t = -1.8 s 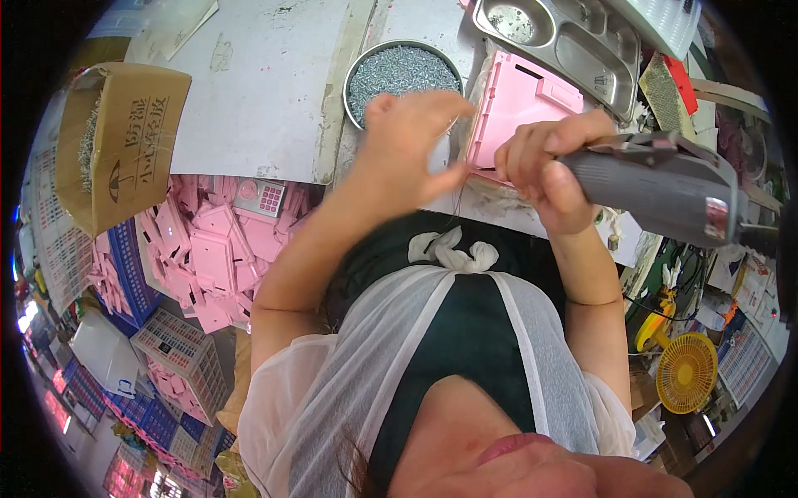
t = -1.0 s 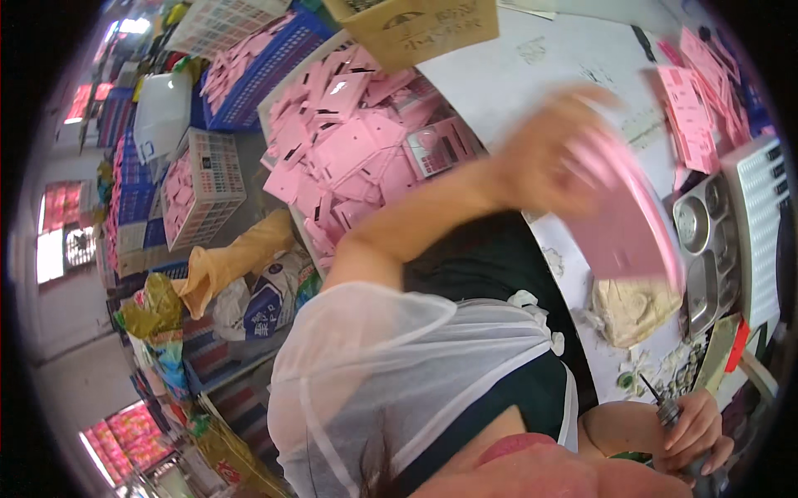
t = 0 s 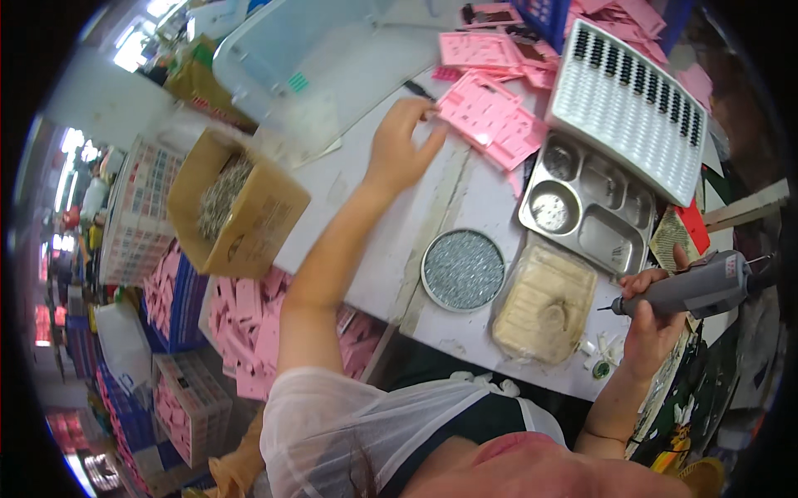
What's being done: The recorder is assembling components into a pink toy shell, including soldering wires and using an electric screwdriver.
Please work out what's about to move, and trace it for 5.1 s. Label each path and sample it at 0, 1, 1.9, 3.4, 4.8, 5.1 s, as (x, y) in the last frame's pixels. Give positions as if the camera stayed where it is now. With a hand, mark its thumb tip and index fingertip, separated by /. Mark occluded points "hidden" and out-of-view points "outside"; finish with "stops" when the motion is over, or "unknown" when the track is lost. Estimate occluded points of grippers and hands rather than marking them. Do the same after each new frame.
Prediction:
gray electric screwdriver: (692, 289) (708, 174) stops
open pink toy shell with circuit board: hidden (543, 239) (538, 297) (535, 298) (542, 305) (548, 312)
left hand: (440, 131)/(436, 107) (493, 284)/(495, 271) (501, 351)/(514, 340) (529, 370)/(542, 361) (492, 348)/(497, 338) (496, 350)/(503, 341)
right hand: (641, 299)/(676, 245) (619, 275)/(557, 246) (576, 306)/(579, 295) (586, 392)/(594, 352) (578, 209)/(582, 202) (605, 71)/(609, 66)

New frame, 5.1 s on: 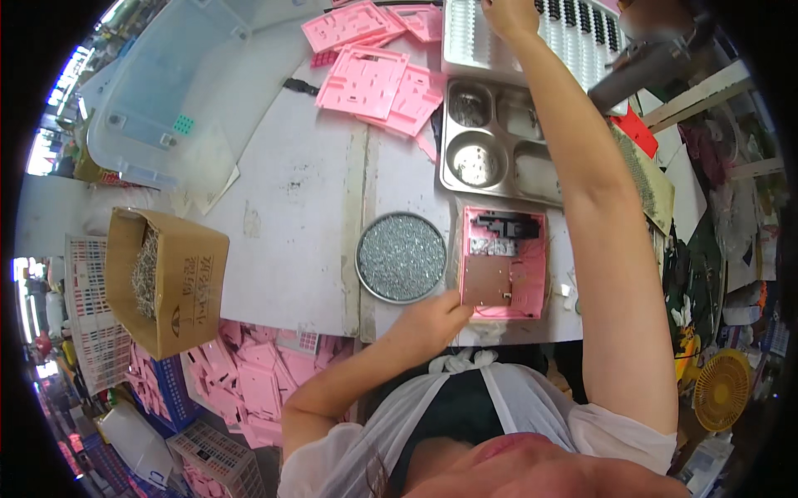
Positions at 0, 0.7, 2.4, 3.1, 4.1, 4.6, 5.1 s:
white plastic latch: hidden hidden hidden (607, 238) (535, 322) (542, 277) (524, 275)
small metal spring: hidden hidden hidden hidden (518, 320) (524, 274) (507, 276)
left hand: (463, 325)/(466, 314) (461, 326)/(464, 315) (451, 324)/(460, 312) (554, 182)/(551, 177) (514, 312)/(510, 306) (496, 297)/(499, 287) (494, 298)/(499, 290)
right hand: outside (717, 165)/(708, 167) (538, 300)/(541, 290) (613, 241)/(611, 233) (544, 329)/(553, 309) (553, 288)/(561, 271) (537, 284)/(539, 269)

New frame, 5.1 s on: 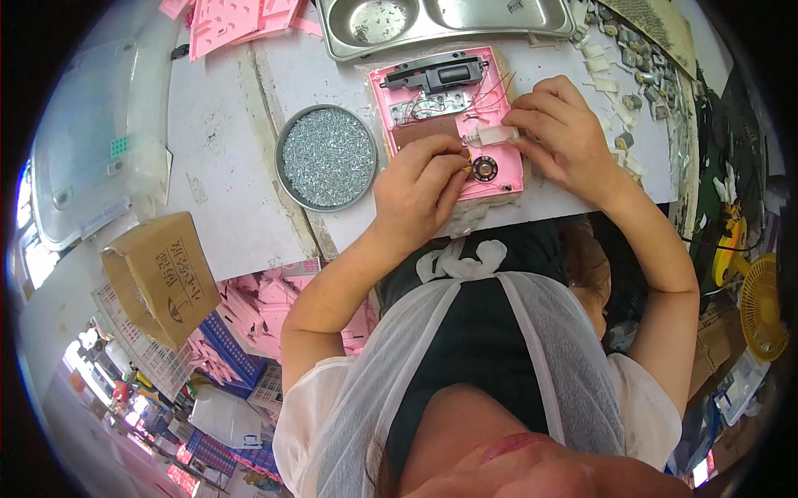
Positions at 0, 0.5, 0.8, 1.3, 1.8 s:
small gray motor: hidden hidden (651, 82) (571, 130) (640, 194)
left hand: (461, 172)/(461, 160) (459, 175)/(467, 159) (457, 177)/(464, 161) (554, 145)/(546, 118) (650, 177)/(618, 209)
right hand: (519, 144)/(512, 123) (528, 135)/(524, 110) (646, 83)/(648, 66) (583, 138)/(590, 112) (651, 204)/(657, 193)

